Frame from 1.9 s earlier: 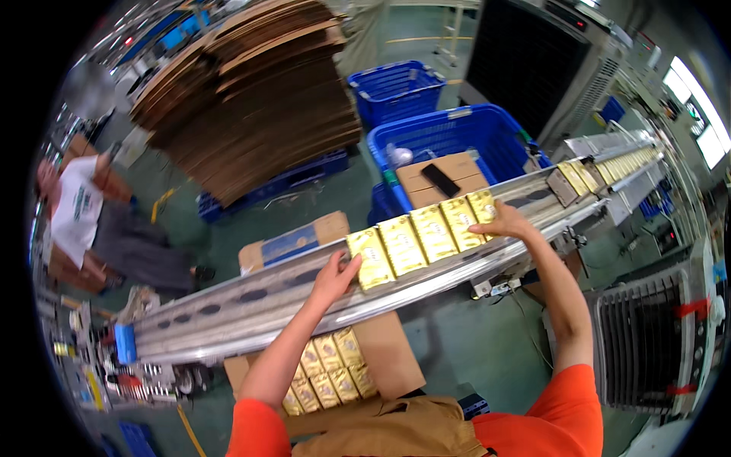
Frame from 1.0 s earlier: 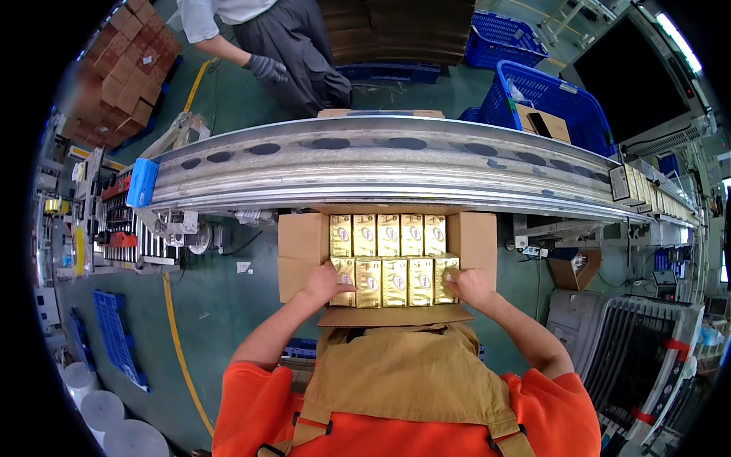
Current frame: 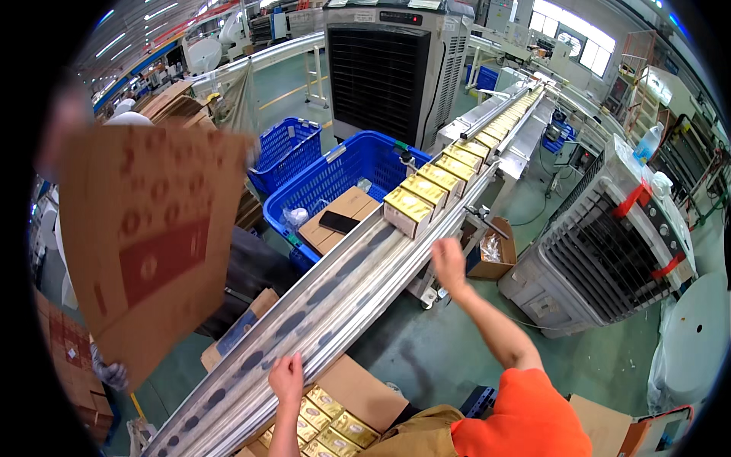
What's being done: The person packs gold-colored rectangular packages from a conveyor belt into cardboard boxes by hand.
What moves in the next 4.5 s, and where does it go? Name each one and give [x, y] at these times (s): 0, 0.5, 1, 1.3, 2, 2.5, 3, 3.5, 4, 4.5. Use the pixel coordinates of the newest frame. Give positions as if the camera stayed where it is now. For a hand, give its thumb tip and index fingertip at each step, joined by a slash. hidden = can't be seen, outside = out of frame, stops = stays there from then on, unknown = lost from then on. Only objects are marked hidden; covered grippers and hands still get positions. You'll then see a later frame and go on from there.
brown cardboard box: [331, 423] [331, 423] [331, 423] [331, 423] [331, 423] [339, 423] [332, 422] [338, 412] [361, 391] outside
row of five gold packages: [434, 186] [427, 195] [394, 232] [312, 314] [311, 435] [304, 430] [304, 430] hidden hidden hidden
left hand: [297, 357]/[294, 367] [309, 354]/[307, 365] [321, 321]/[314, 322] [282, 341]/[271, 340] [296, 456]/[273, 452] outside outside [313, 451]/[296, 449] [308, 440]/[320, 437] outside
right hand: [435, 248]/[439, 245] [468, 171]/[471, 166] [418, 205]/[434, 186] [343, 294]/[351, 266] [347, 416]/[350, 392] [389, 389]/[402, 356] [370, 433]/[354, 422] [362, 407]/[353, 387] [380, 342]/[382, 344] outside

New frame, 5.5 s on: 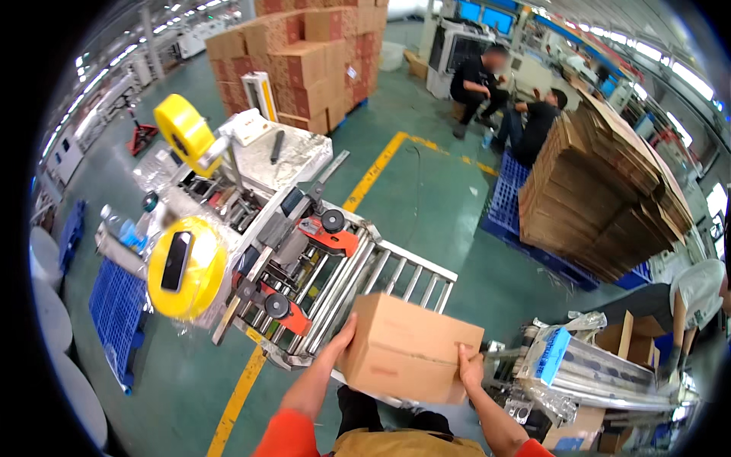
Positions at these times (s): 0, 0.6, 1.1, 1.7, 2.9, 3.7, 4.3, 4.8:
brown cardboard box: [411, 348] [358, 284] [334, 270] hidden hidden hidden hidden hidden
brown cardboard box: hidden hidden hidden hidden hidden [651, 439] [609, 447] [628, 449]
left hand: [352, 316]/[360, 323] [365, 281]/[363, 257] [361, 323]/[356, 303] [492, 447]/[491, 436] outside [627, 438]/[624, 434] outside/[586, 456] outside/[622, 447]
right hand: [459, 347]/[474, 351] [403, 297]/[424, 308] [362, 348]/[367, 342] outside unknown

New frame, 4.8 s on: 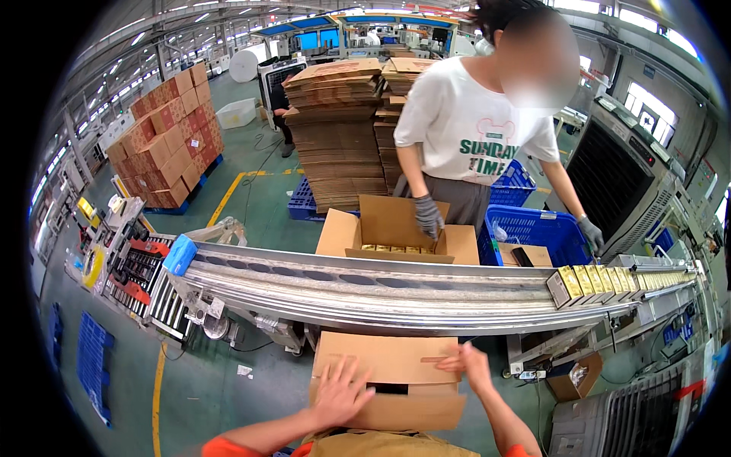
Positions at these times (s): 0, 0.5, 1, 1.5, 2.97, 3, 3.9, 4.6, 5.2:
brown cardboard box: [386, 380] [344, 371] [378, 369] [382, 391] [387, 370] [386, 370] [386, 364] [387, 367] [382, 373]
left hand: [366, 395]/[365, 374] [282, 362]/[293, 363] [330, 354]/[320, 346] [322, 364]/[321, 371] [338, 355]/[327, 344] [338, 355]/[327, 345] [340, 354]/[330, 346] [342, 352]/[332, 346] [328, 356]/[319, 345]
right hand: [458, 353]/[447, 352] [406, 380]/[407, 375] [386, 381]/[405, 354] [449, 376]/[448, 379] [443, 362]/[450, 367] [443, 362]/[450, 367] [444, 359]/[451, 365] [447, 362]/[453, 364] [436, 363]/[442, 366]

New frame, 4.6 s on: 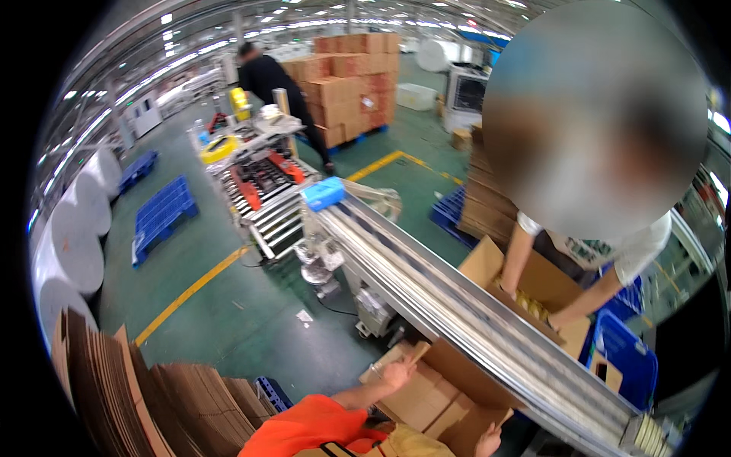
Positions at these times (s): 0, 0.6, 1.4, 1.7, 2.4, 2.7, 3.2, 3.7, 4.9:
brown cardboard box: [448, 400] [434, 401] [437, 400] [435, 402] [433, 403] [430, 403] [433, 403] [439, 399] [433, 402]
left hand: [416, 365]/[410, 354] [401, 360]/[400, 346] stops

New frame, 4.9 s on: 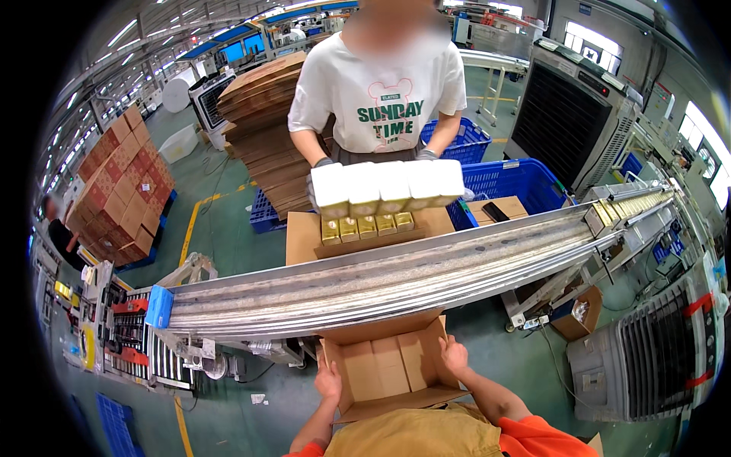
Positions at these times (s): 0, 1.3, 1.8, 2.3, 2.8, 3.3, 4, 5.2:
row of five gold packages: [611, 214] [611, 214] [611, 214] [611, 214] [611, 214] [611, 214] [569, 220] [401, 377]
left hand: [334, 364]/[321, 354] [334, 363]/[322, 353] [333, 363]/[320, 354] [329, 363]/[318, 355] [329, 362]/[318, 354] [327, 361]/[314, 352] [328, 367]/[318, 367] [375, 402]/[354, 391]
right hand: [440, 340]/[447, 339] [442, 340]/[448, 340] [440, 340]/[447, 341] [437, 339]/[443, 342] [438, 340]/[445, 342] [546, 268]/[545, 261] [576, 220]/[586, 225] [435, 381]/[453, 363]

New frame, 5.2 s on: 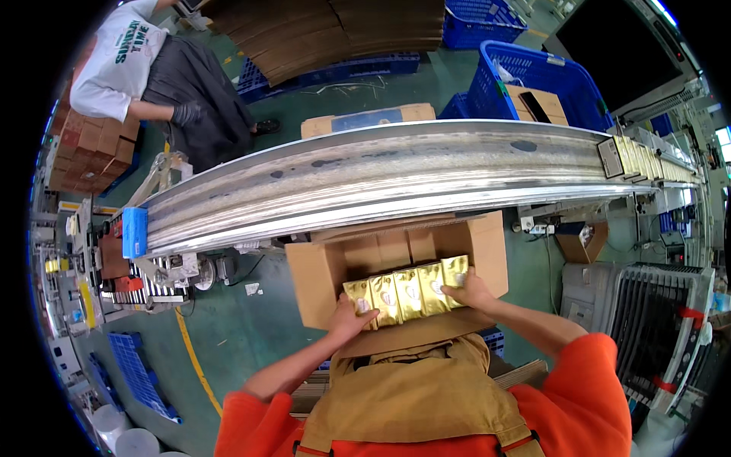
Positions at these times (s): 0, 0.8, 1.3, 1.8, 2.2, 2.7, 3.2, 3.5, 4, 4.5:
row of five gold packages: [408, 292] [402, 277] [398, 283] stops
row of five gold packages: [626, 159] [626, 159] [577, 159] [471, 149] [407, 182] [397, 262] [389, 266] [389, 257] [403, 246] [403, 246]
row of five gold packages: hidden [630, 157] [630, 157] [630, 157] [630, 157] [630, 157] [630, 157] [630, 157] [630, 157] [602, 152]
left hand: [374, 312]/[350, 295] [399, 294]/[391, 280] [454, 265]/[447, 256] [454, 150]/[427, 138] [367, 217]/[315, 192] [377, 269]/[338, 254] [366, 246]/[354, 238] [374, 264]/[359, 264] [478, 227]/[473, 222] [492, 194]/[487, 195]
right hand: [442, 292]/[464, 271] [539, 216]/[538, 212] [629, 155]/[638, 155] [548, 153]/[554, 142] [473, 199]/[509, 169] [426, 256]/[451, 238] [409, 268]/[420, 248] [409, 272]/[417, 266] [629, 178]/[628, 180] [627, 150]/[633, 159]

